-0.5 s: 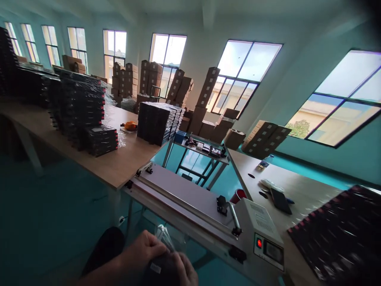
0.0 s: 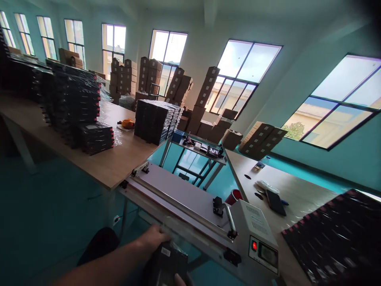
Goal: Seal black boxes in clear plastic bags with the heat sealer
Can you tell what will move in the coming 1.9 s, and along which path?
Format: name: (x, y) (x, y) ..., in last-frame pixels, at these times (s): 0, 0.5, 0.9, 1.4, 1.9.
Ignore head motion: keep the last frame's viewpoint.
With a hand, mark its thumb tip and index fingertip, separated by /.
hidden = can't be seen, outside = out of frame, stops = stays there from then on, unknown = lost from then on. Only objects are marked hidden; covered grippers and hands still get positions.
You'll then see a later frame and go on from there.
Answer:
black box in clear plastic bag: (169, 266) (188, 254) (181, 251) (184, 251) (184, 245)
heat sealer press bar: (180, 207) (180, 207) (180, 207) (180, 207) (172, 218)
left hand: (178, 233)/(170, 244) (163, 232)/(160, 247) (158, 249)/(163, 268) (173, 252)/(176, 260) (173, 258)/(177, 264)

